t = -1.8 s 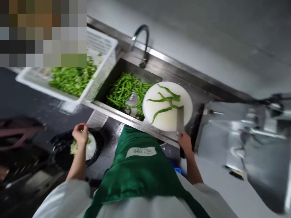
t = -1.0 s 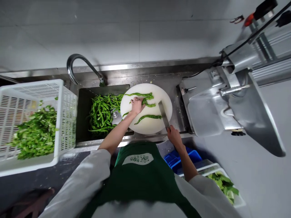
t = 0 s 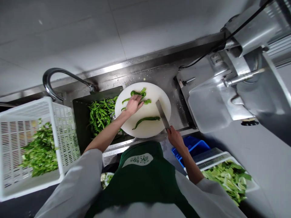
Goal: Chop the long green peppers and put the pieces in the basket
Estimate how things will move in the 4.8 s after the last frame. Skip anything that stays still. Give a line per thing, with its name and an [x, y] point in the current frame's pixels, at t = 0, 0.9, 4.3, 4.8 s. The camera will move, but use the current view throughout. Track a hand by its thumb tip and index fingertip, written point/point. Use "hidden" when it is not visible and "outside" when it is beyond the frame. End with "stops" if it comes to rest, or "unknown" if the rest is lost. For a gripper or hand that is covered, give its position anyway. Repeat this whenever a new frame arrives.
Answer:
steel cleaver: [162, 115] [166, 120] hidden [152, 127]
bunch of long green peppers: [141, 108] [137, 117] [147, 120] [148, 121]
left hand: [142, 102]/[141, 97] [152, 114]/[150, 106] [143, 122]/[138, 113] [144, 122]/[140, 112]

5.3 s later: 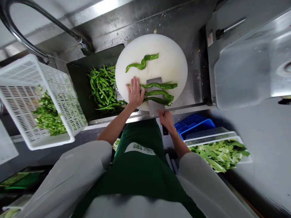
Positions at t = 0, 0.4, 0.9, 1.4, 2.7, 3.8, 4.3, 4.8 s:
steel cleaver: [156, 99] [155, 98] [153, 100] [152, 105] [141, 103] [138, 102] [119, 107] [116, 101]
bunch of long green peppers: [155, 93] [157, 92] [155, 93] [153, 94] [154, 88] [162, 83] [161, 85] [156, 84]
left hand: [144, 88]/[139, 78] [143, 95]/[137, 85] [137, 94]/[132, 84] [141, 96]/[134, 85] [158, 100]/[159, 81] [160, 96]/[161, 83] [161, 94]/[162, 82] [160, 89]/[163, 78]
right hand: [158, 109]/[159, 115] [157, 109]/[158, 114] [155, 111]/[157, 116] [154, 113]/[155, 118] [146, 109]/[147, 112] [141, 112]/[142, 115] [124, 112]/[127, 114] [122, 110]/[126, 111]

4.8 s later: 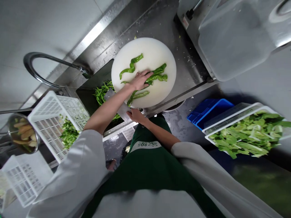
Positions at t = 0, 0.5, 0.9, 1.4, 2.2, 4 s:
steel cleaver: [119, 107] [148, 76] [175, 74] [176, 64] [160, 84] [159, 95]
crooked green pepper: [131, 67] [131, 67] [131, 67] [131, 63] [140, 100] [140, 95]
bunch of long green peppers: [147, 80] [140, 87] [145, 82] [140, 74] stops
left hand: [153, 83]/[154, 73] [111, 99]/[109, 97] [134, 102]/[135, 100] [132, 65]/[129, 61] [144, 103]/[142, 99] [141, 95]/[141, 93]
right hand: [126, 113]/[130, 113] [158, 93]/[160, 94] [181, 91]/[183, 91] [183, 84]/[183, 86] [175, 91]/[178, 92] [167, 104]/[170, 107]

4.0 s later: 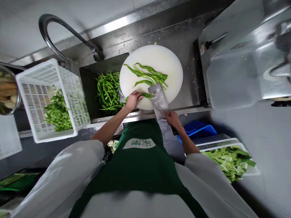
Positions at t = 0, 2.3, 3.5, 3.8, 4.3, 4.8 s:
steel cleaver: [159, 102] hidden [151, 100] [165, 92] [162, 104] [165, 110]
crooked green pepper: [142, 95] [136, 92] [133, 95] [127, 91] [132, 96] [135, 96]
left hand: [143, 96]/[143, 93] [140, 96]/[142, 94] [130, 99]/[130, 98] [128, 100]/[128, 100] [139, 93]/[142, 93] [140, 96]/[143, 94]

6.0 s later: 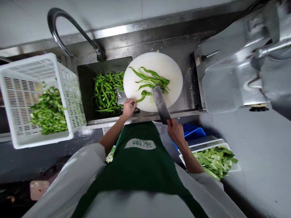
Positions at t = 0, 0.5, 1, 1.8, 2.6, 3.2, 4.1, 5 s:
steel cleaver: [161, 105] [177, 96] [176, 83] [162, 80] [158, 78] [154, 83] [150, 83] [144, 81]
bunch of long green peppers: [152, 79] [152, 82] [149, 87] [148, 88] [146, 89] [145, 91] [140, 93] [138, 94]
left hand: [137, 102]/[137, 102] [158, 94]/[159, 80] [158, 95]/[150, 79] [156, 91]/[150, 81] [154, 92]/[149, 83] [153, 94]/[147, 84] [147, 96]/[140, 86] [144, 98]/[141, 90]
right hand: [168, 121]/[169, 123] [177, 111]/[176, 112] [175, 101]/[174, 102] [168, 95]/[168, 95] [163, 92]/[164, 92] [162, 95]/[162, 95] [158, 94]/[159, 95] [154, 94]/[155, 94]

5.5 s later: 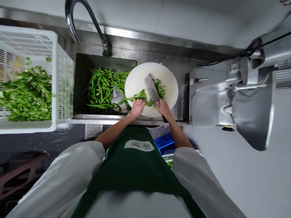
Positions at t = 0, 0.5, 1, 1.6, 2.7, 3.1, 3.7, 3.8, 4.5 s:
steel cleaver: [152, 90] [151, 93] [157, 98] [161, 98] [163, 94] [176, 100] [154, 89] [156, 90] [149, 87]
bunch of long green peppers: [138, 97] [138, 97] [138, 97] [140, 96] [138, 94] [150, 100] [145, 98] [145, 98] [143, 99]
left hand: [144, 105]/[145, 104] [148, 107]/[148, 108] [150, 103]/[153, 103] [145, 102]/[144, 102] [145, 98]/[142, 90] [157, 101]/[152, 91] [148, 99]/[147, 98] [146, 97]/[145, 97] [142, 98]/[141, 98]
right hand: [157, 103]/[158, 103] [153, 109]/[154, 109] [162, 111]/[162, 112] [161, 114]/[161, 115] [162, 110]/[162, 111] [172, 114]/[171, 114] [157, 104]/[157, 104] [159, 103]/[159, 104] [153, 103]/[154, 103]

